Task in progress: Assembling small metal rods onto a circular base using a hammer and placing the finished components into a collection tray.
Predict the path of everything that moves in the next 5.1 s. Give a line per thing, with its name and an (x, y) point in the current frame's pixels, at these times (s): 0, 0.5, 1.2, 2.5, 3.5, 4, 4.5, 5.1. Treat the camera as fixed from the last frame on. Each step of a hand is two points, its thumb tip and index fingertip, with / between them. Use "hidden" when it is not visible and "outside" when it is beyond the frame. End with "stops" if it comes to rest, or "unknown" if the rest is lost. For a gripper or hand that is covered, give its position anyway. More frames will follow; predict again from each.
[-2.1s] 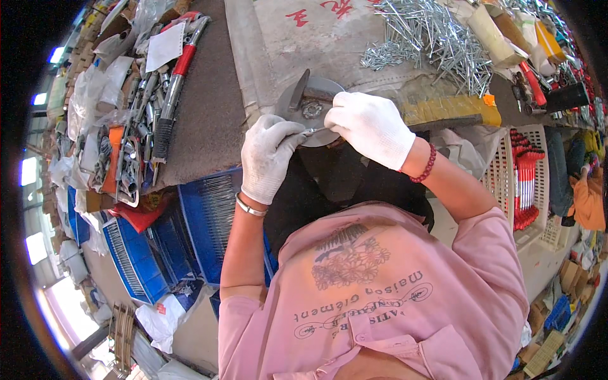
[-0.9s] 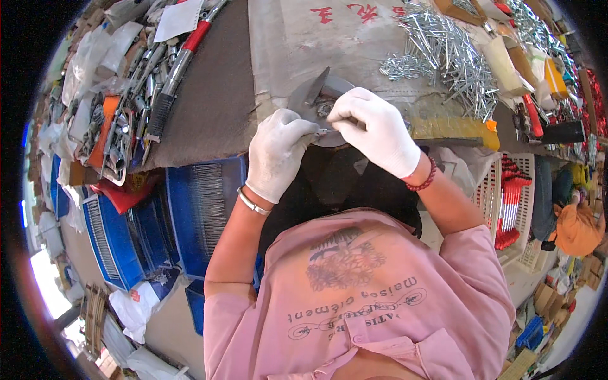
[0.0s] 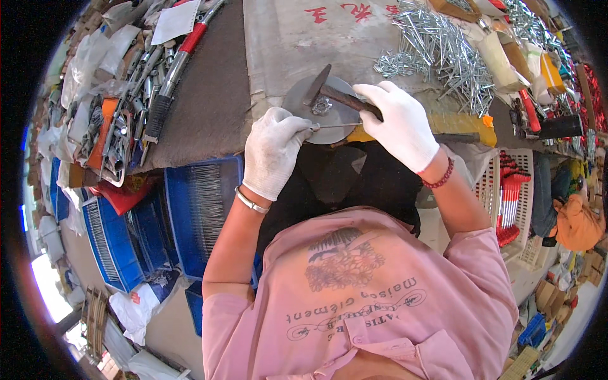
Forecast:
hammer with dark handle: (342, 97) (339, 123) (340, 102) (347, 101) stops
thin metal rod with socket end: (332, 125) (319, 126) (333, 130) (210, 185) hidden hidden hidden hidden
bunch of silver metal rods: (445, 49) (445, 49) (445, 49) (445, 49) (445, 49) (445, 49) (425, 55) (438, 70)
left hand: (306, 134)/(306, 128) (306, 131)/(306, 125) (306, 136)/(304, 128) (209, 186)/(203, 184) (149, 190)/(154, 182) (217, 108)/(205, 92) (232, 103)/(213, 87) (225, 101)/(214, 88)
right hand: (369, 112)/(360, 91) (372, 148)/(357, 127) (366, 124)/(356, 104) (361, 123)/(347, 110) (338, 138)/(328, 128) (385, 103)/(385, 77) (385, 27)/(385, 3) (421, 41)/(417, 33)

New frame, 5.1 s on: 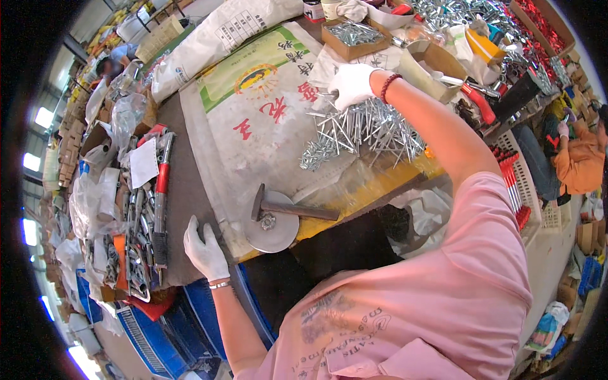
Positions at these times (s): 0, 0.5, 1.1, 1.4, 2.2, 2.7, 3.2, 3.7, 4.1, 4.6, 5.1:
bunch of silver metal rods: (369, 123) (385, 128) (374, 121) (370, 129) (369, 132) (387, 130) (389, 126) (382, 130) (379, 129) (388, 120) (377, 128)
left hand: (205, 227)/(193, 218) (206, 225)/(196, 217) (209, 224)/(200, 217) (210, 226)/(200, 218) (211, 225)/(203, 219) (212, 227)/(204, 220) (212, 227)/(204, 220) (210, 226)/(203, 220) (209, 228)/(202, 221) (209, 230)/(202, 224) (205, 237)/(198, 231)
right hand: (337, 108)/(334, 98) (378, 107)/(376, 100) (313, 116)/(317, 105) (334, 118)/(328, 108) (322, 121)/(328, 108) (344, 117)/(348, 112) (349, 78)/(354, 71) (355, 98)/(350, 86) (340, 119)/(338, 113) (354, 70)/(353, 67) (348, 89)/(352, 86)

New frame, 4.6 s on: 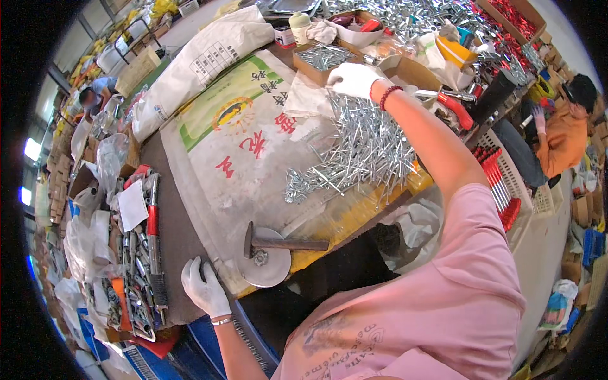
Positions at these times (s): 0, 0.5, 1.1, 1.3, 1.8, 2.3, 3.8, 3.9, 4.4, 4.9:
bunch of silver metal rods: (369, 141) (359, 149) (377, 144) (364, 151) stops
right hand: (330, 95)/(329, 91) (326, 113)/(330, 109) (347, 98)/(343, 90) (331, 104)/(341, 95) (336, 141)/(329, 139) (328, 121)/(325, 117) (325, 206)/(325, 202) (325, 207)/(325, 202) (327, 207)/(325, 200) (321, 207)/(326, 205)

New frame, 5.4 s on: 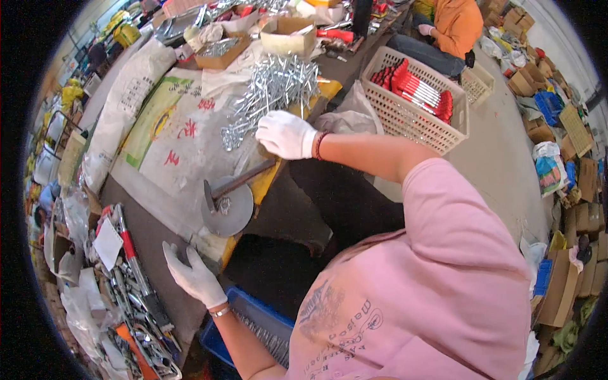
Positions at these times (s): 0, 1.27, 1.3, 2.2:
left hand: (187, 251)/(165, 244) (177, 255)/(158, 249) (177, 256)/(159, 250) (209, 257)/(190, 252)
right hand: (264, 143)/(265, 140) (254, 150)/(259, 147) (256, 149)/(261, 146) (289, 158)/(274, 162)

